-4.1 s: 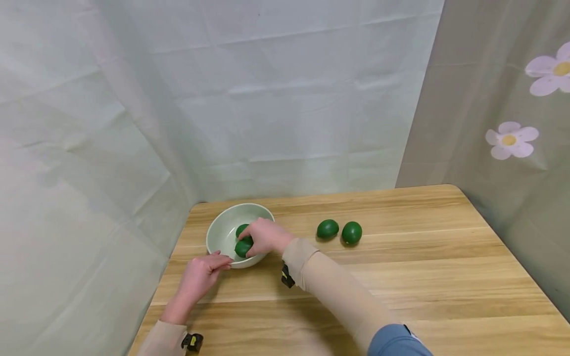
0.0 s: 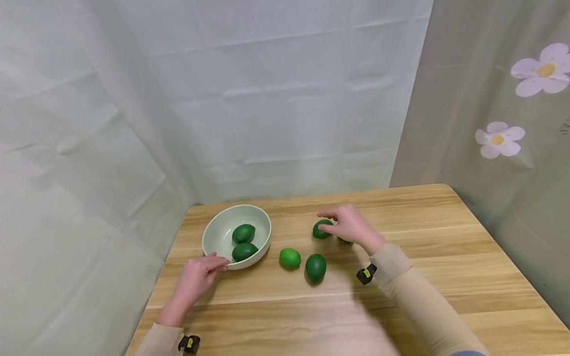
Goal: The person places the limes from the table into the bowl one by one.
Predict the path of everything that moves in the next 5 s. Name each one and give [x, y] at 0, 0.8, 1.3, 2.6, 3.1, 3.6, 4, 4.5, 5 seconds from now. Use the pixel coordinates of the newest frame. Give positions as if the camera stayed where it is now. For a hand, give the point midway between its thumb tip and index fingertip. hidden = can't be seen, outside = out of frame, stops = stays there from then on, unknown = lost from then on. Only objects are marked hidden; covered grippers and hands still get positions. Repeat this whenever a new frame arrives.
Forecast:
right hand: [308, 222] [329, 222] [335, 225] [332, 229] stops

